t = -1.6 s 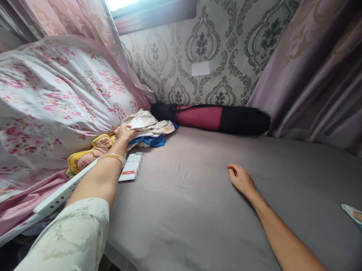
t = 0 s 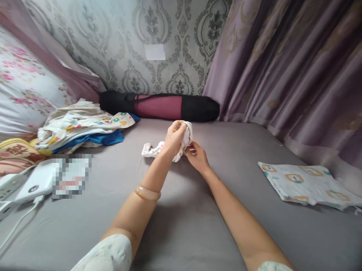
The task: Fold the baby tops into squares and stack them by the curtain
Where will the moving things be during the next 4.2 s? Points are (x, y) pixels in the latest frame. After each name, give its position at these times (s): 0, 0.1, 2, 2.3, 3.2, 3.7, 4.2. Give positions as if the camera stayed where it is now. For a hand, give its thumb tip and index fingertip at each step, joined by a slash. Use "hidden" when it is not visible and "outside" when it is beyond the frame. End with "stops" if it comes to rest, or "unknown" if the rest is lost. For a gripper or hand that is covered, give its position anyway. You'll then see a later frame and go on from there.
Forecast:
white printed long-sleeved baby top: (176, 146) (177, 146) (191, 158) (193, 154) (201, 149) (197, 146) (197, 146)
left hand: (188, 121)/(186, 125) (190, 122)/(188, 126) (198, 146)/(193, 152) (193, 138)/(192, 143) (185, 150)/(182, 144) (178, 135)/(180, 135) (185, 136)/(182, 136)
right hand: (185, 148)/(184, 145) (187, 147)/(185, 147) (196, 148)/(195, 145) (203, 142)/(203, 143) (217, 136)/(217, 138) (218, 135)/(219, 137) (217, 138)/(218, 139)

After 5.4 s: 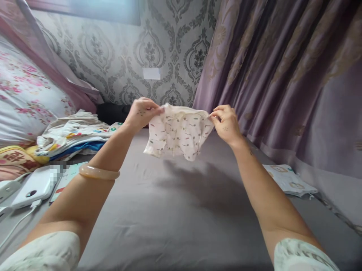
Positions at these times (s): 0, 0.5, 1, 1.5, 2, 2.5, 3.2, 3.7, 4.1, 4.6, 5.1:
white printed long-sleeved baby top: (179, 133) (180, 135) (184, 134) (183, 138) (181, 142) (176, 179) (176, 173) (175, 166) (176, 166) (176, 164) (173, 161)
right hand: (208, 116)/(207, 119) (207, 115)/(206, 118) (207, 116)/(205, 118) (209, 118)/(207, 120) (215, 119)/(213, 122) (197, 146)/(199, 150) (192, 149)/(192, 150) (191, 144)/(191, 145) (189, 143)/(188, 144) (196, 142)/(195, 148) (206, 154)/(207, 155)

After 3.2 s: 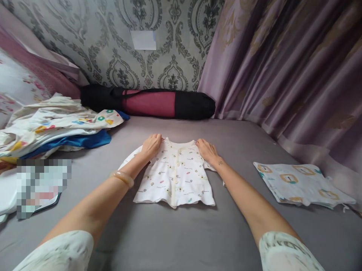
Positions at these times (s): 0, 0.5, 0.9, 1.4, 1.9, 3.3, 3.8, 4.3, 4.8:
white printed long-sleeved baby top: (176, 172) (176, 163) (177, 163) (177, 161) (173, 158) stops
left hand: (162, 140)/(161, 141) (163, 133)/(162, 136) (165, 133)/(164, 134) (171, 135)/(171, 131) (195, 148)/(197, 146) (196, 148)/(197, 145) (197, 152)/(197, 146) (155, 140)/(155, 138) (123, 152)/(123, 153)
right hand: (197, 144)/(197, 145) (195, 137)/(195, 138) (192, 136)/(192, 136) (201, 135)/(200, 142) (213, 150)/(215, 152) (229, 157)/(231, 153) (218, 148)/(214, 144) (182, 140)/(189, 136) (182, 140)/(188, 136)

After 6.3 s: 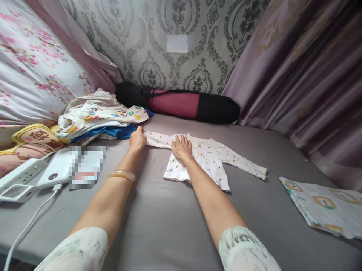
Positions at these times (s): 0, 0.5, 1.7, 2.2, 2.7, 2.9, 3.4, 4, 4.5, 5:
left hand: (143, 132)/(144, 131) (143, 137)/(141, 136) (172, 170)/(166, 168) (172, 169)/(165, 170) (167, 170)/(166, 164) (179, 176)/(181, 169) (193, 182)/(190, 181) (197, 186)/(196, 186) (218, 195)/(214, 197) (230, 193)/(226, 193)
right hand: (173, 142)/(177, 136) (172, 141)/(177, 136) (223, 194)/(222, 175) (228, 187)/(219, 175) (236, 192)/(222, 183) (219, 189)/(210, 182) (202, 182)/(200, 184) (205, 173)/(201, 174) (227, 166)/(221, 164) (230, 163)/(224, 163)

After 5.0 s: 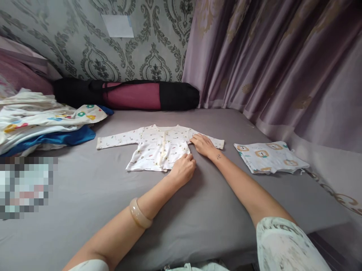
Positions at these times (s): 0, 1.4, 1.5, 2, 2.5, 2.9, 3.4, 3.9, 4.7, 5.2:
left hand: (194, 166)/(193, 168) (160, 148)/(159, 142) (160, 150)/(156, 144) (135, 142)/(134, 148) (140, 143)/(138, 143) (136, 140)/(135, 138) (159, 147)/(154, 139) (171, 153)/(169, 144) (162, 149)/(155, 141) (159, 148)/(152, 140)
right hand: (195, 142)/(191, 144) (168, 148)/(173, 138) (168, 148)/(173, 139) (151, 159)/(151, 154) (139, 166)/(137, 168) (137, 166)/(139, 169) (167, 144)/(172, 136) (171, 132)/(175, 127) (160, 133)/(165, 127) (150, 132)/(152, 126)

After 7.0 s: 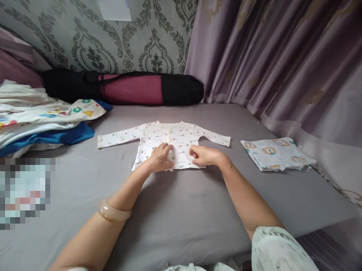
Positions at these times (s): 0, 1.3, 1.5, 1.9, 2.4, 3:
left hand: (170, 164)/(174, 149) (183, 138)/(181, 142) (190, 132)/(193, 132) (195, 132)/(198, 129) (202, 136)/(199, 128) (205, 142)/(198, 128)
right hand: (195, 162)/(191, 157) (229, 132)/(227, 131) (225, 137)/(229, 138) (227, 130)/(228, 132) (232, 120)/(228, 122) (224, 119)/(223, 119)

